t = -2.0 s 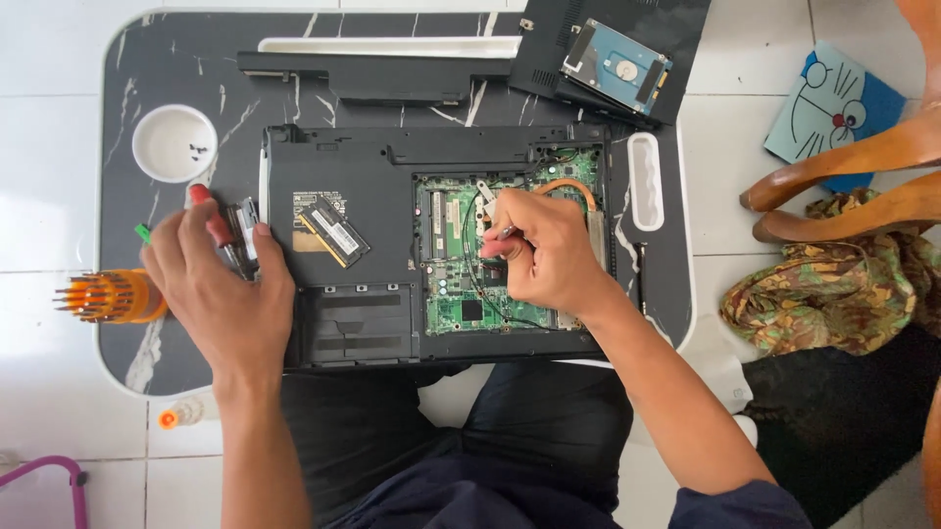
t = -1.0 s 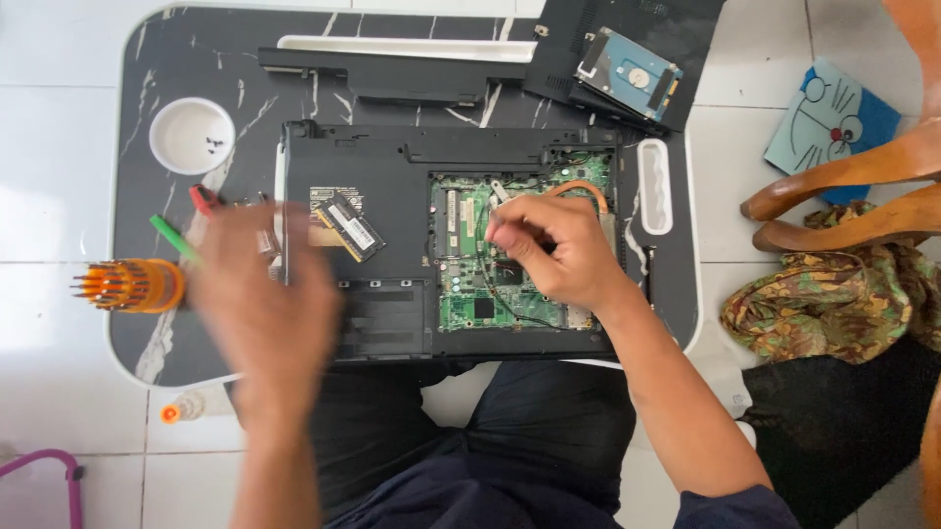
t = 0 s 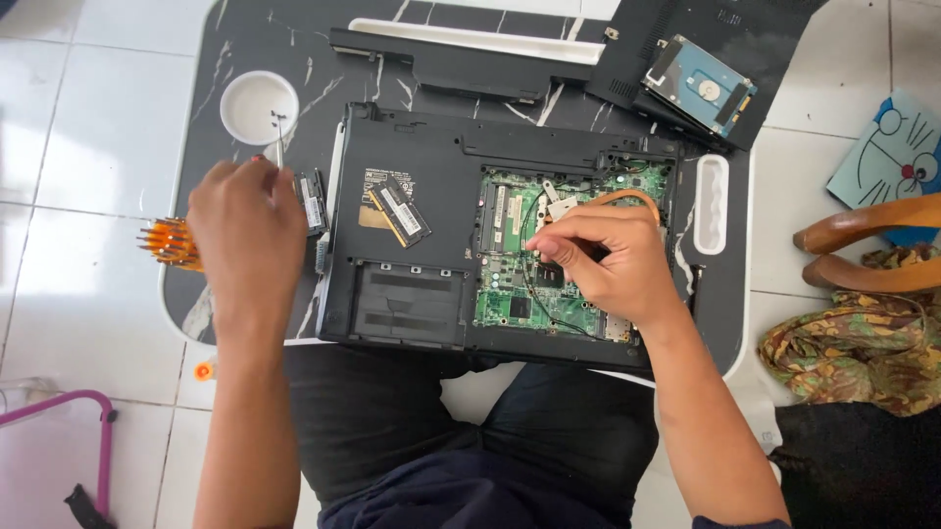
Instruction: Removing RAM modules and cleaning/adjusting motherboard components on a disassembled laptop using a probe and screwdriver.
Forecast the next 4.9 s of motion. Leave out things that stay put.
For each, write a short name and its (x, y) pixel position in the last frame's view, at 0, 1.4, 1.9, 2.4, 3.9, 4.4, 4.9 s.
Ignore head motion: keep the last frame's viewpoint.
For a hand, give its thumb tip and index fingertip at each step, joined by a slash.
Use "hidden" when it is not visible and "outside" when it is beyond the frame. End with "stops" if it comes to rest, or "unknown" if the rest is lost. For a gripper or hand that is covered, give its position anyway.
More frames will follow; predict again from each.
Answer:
red-handled screwdriver: hidden (256, 173) (611, 206) (608, 223) (573, 228) (565, 241) (559, 233)
thin metal probe: (279, 156) (332, 148) stops
left hand: (284, 175)/(280, 187) (258, 198)/(242, 176) (571, 230)/(579, 191) (497, 223)/(500, 210) (500, 225)/(500, 221) stops
right hand: (537, 231)/(534, 251) (589, 203)/(579, 196) (597, 208)/(570, 194) (578, 231)/(572, 223) (544, 266)/(544, 219) (559, 227)/(547, 258) (560, 232)/(540, 252)

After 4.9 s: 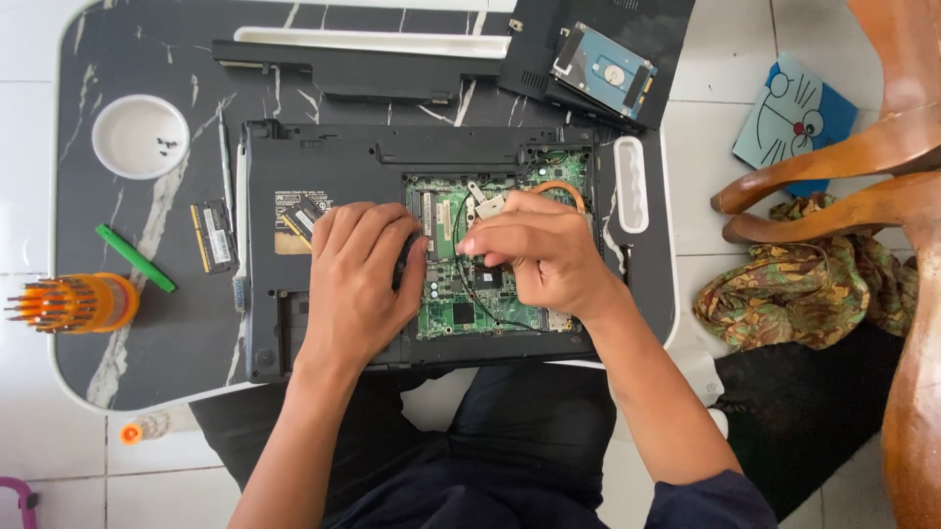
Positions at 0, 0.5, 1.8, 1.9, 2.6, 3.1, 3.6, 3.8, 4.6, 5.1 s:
red-handled screwdriver: (481, 237) (472, 230) hidden hidden (490, 232) (485, 235) (493, 244) (505, 242) (401, 214) (207, 304)
left hand: (422, 231)/(422, 225) (427, 232)/(425, 226) (443, 257)/(443, 251) (445, 259)/(443, 253) (472, 247)/(477, 242) (473, 239)/(483, 250) (476, 247)/(482, 261) (467, 251)/(485, 231) (415, 264)/(385, 210) (212, 357)/(185, 320)
right hand: (487, 231)/(468, 256) (471, 257)/(475, 256) (509, 221)/(516, 250) (508, 226)/(521, 252) (471, 256)/(473, 217) (455, 256)/(477, 243) (461, 253)/(471, 259) (472, 238)/(483, 263) (589, 205)/(599, 172) (641, 291)/(653, 284)

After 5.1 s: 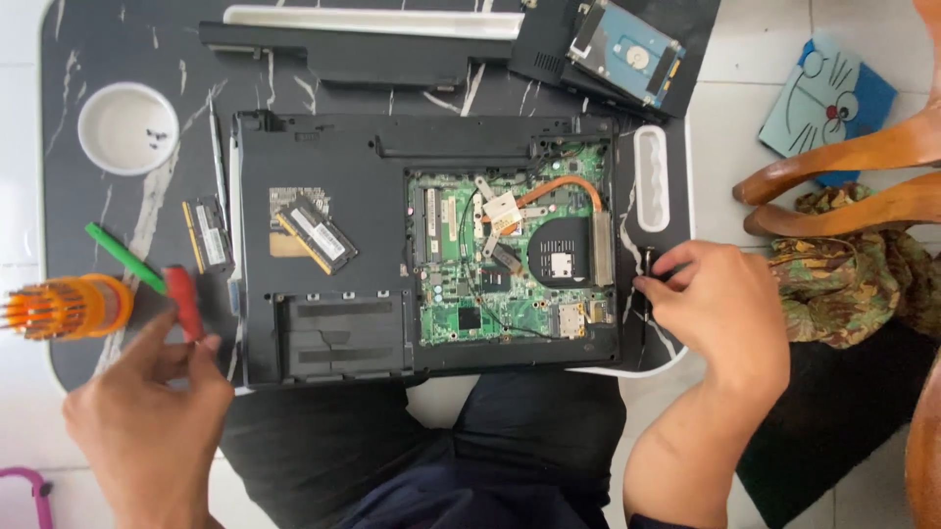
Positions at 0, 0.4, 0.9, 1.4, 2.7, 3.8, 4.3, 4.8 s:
red-handled screwdriver: (185, 306) (210, 305) stops
small silver precision screwdriver: (647, 270) (702, 179) (516, 234) (517, 238) (493, 250) (500, 243) (508, 249) (496, 244)
left hand: (196, 358)/(167, 320) (213, 359)/(181, 314) (213, 349)/(187, 308) (212, 366)/(190, 307) (482, 264)/(498, 232) (467, 251)/(505, 238) (488, 254)/(501, 248) (481, 257)/(496, 240)
right hand: (648, 286)/(661, 278) (689, 180)/(687, 169) (495, 238)/(506, 238) (495, 241)/(506, 238) (517, 251)/(500, 239) (505, 254)/(516, 251) (512, 258)/(521, 244) (485, 263)/(484, 210)

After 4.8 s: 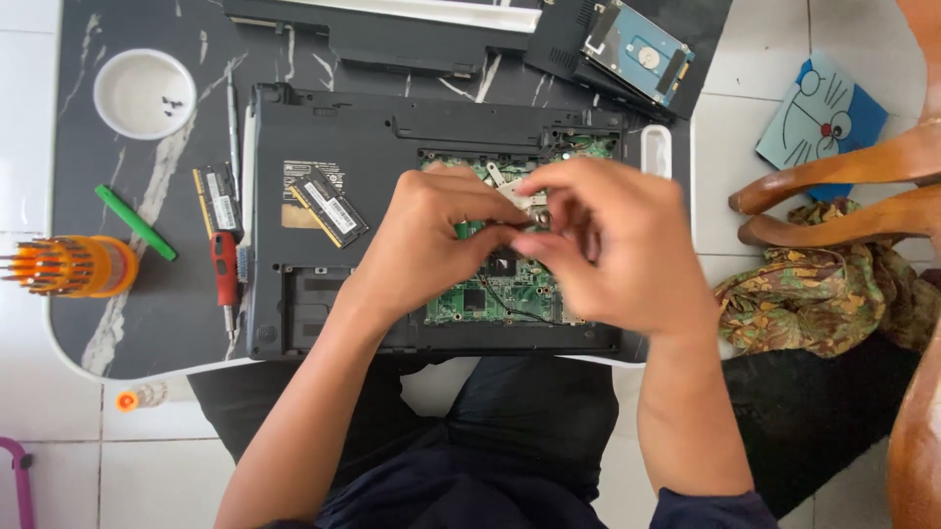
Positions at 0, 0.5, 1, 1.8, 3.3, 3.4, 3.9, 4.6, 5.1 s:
red-handled screwdriver: (225, 276) (225, 276) (225, 276) (225, 276) (225, 276) (225, 276) (220, 284) (554, 286) (573, 285)
small silver precision screwdriver: (532, 223) hidden hidden hidden (657, 245) (650, 259) (638, 262) hidden hidden
left hand: (506, 241)/(523, 224) (498, 248)/(486, 222) (494, 240)/(493, 228) (492, 252)/(488, 234) (222, 307)/(198, 288) (221, 318)/(198, 312) (224, 315)/(205, 309) (524, 345)/(528, 291) (501, 318)/(503, 299)
right hand: (513, 245)/(518, 192) (515, 235)/(548, 233) (517, 243)/(531, 246) (517, 233)/(550, 242) (659, 265)/(665, 246) (649, 271)/(655, 249) (641, 276)/(648, 250) (562, 296)/(555, 269) (585, 299)/(578, 268)

